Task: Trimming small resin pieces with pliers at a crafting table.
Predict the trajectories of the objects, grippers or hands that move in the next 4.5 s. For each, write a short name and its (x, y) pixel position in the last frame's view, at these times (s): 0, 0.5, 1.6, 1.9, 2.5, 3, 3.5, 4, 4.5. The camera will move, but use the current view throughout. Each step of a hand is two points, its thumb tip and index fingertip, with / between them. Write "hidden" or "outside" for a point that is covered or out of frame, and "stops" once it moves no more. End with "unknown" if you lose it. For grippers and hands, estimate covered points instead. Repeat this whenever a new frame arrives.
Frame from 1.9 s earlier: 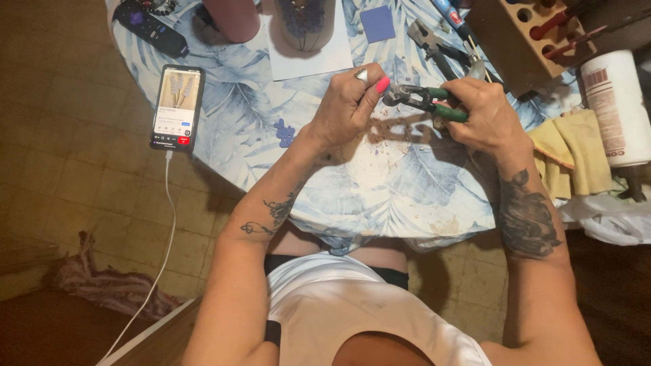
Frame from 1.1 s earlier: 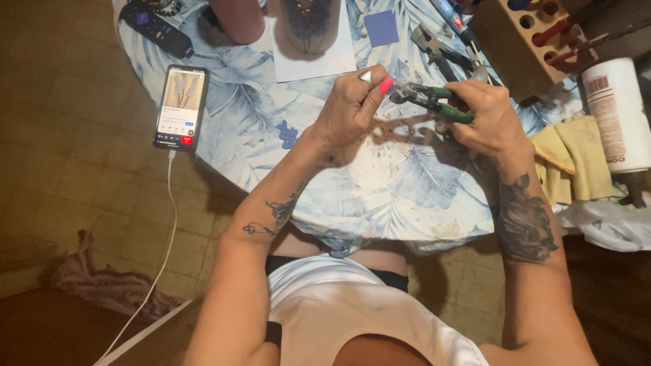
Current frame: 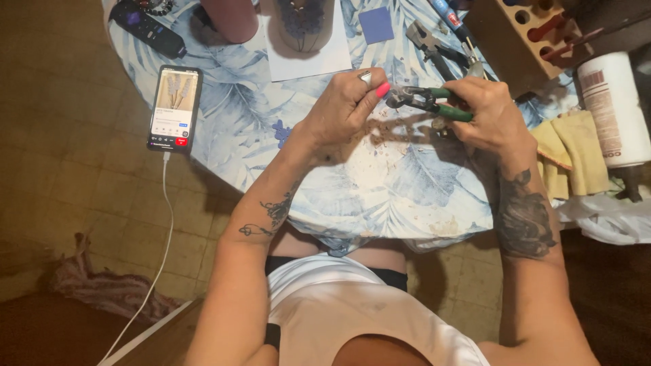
left hand: (386, 85)/(367, 104) (387, 82)/(369, 101) (384, 78)/(369, 99) (384, 81)/(368, 100) (386, 89)/(369, 104) (384, 83)/(365, 100) (388, 81)/(384, 95) stops

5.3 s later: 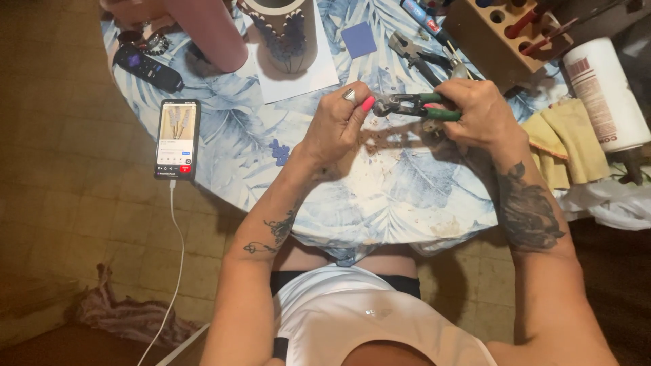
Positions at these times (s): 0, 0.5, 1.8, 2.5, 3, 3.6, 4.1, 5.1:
green-handled tile nippers: (416, 106) (436, 123) (465, 111) stops
small blue resin piece: (374, 99) (371, 94) (342, 168) (268, 124) (264, 120) (265, 124) (260, 126) (315, 140)
left hand: (370, 99)/(367, 114) (367, 100)/(370, 110) (335, 174)/(338, 178) (227, 147)/(231, 147) (211, 147)/(214, 146) (212, 146)/(218, 144) (213, 144)/(218, 144) (281, 138)/(295, 146)
right hand: (430, 107)/(436, 101) (443, 146)/(464, 120) (364, 175)/(355, 163) (275, 123)/(263, 119) (271, 119)/(262, 115) (268, 124)/(264, 119) (262, 128)/(260, 121) (321, 140)/(320, 131)

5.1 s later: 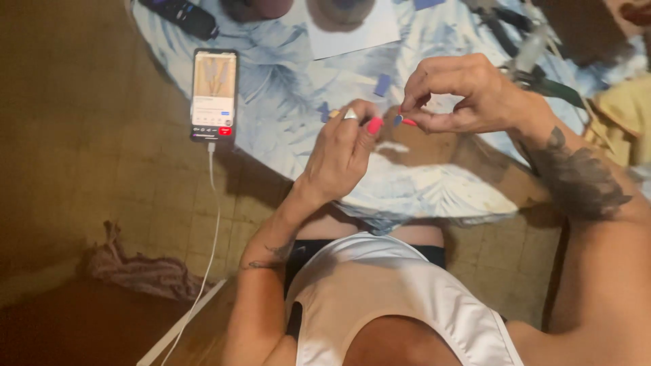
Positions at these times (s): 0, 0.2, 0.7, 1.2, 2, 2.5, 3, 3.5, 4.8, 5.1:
green-handled tile nippers: (536, 83) (536, 83) (517, 90) (594, 91) (480, 68) (477, 74) (479, 77) (483, 80) (491, 79) (492, 79)
small blue resin piece: (399, 120) (457, 143) hidden hidden (468, 56) (474, 62) (474, 68) (473, 70) (479, 75) (478, 73)
left hand: (374, 120)/(377, 126) (459, 141)/(454, 155) (506, 144)/(478, 155) (526, 83)/(501, 107) (462, 58)/(450, 79) (468, 59)/(453, 77) (467, 68)/(454, 84) (467, 68)/(455, 86) (475, 74)/(460, 86) (475, 73)/(462, 87)
right hand: (406, 120)/(407, 110) (463, 143)/(466, 133) (513, 135)/(547, 134) (612, 128)/(616, 137) (508, 93)/(502, 64) (499, 97)/(501, 70) (504, 90)/(503, 74) (504, 87)/(506, 80) (509, 88)/(512, 73) (508, 89)/(511, 75)

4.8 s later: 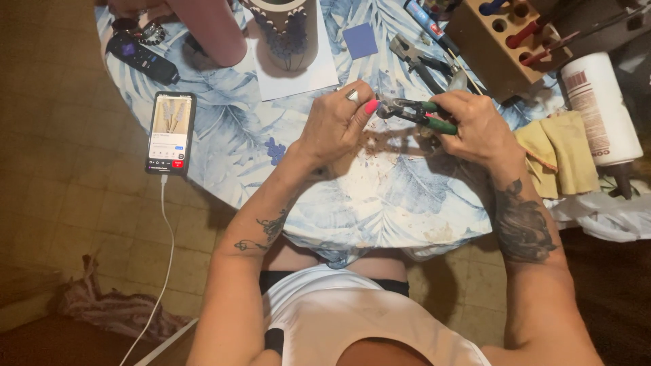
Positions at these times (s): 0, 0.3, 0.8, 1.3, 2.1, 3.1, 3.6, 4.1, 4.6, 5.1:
green-handled tile nippers: (418, 113) (418, 113) (418, 113) (419, 116) (418, 119) (418, 121) (455, 152) (461, 137) stops
small blue resin piece: (379, 103) (379, 101) (378, 102) (377, 106) (378, 111) (376, 114) (337, 124) (302, 134) (270, 142) (265, 128)
left hand: (372, 101)/(369, 113) (374, 101)/(370, 114) (370, 104)/(367, 116) (371, 106)/(368, 120) (370, 111)/(366, 123) (370, 114)/(370, 124) (373, 120)/(371, 130) (324, 185)/(327, 189) (230, 165)/(242, 171) (213, 141)/(214, 136)
right hand: (428, 119)/(430, 107) (427, 120)/(429, 108) (426, 123)/(427, 107) (428, 123)/(432, 111) (431, 126)/(431, 113) (430, 129)/(430, 117) (440, 177)/(482, 148) (355, 196)/(358, 174) (277, 142)/(275, 139) (271, 127)/(261, 119)

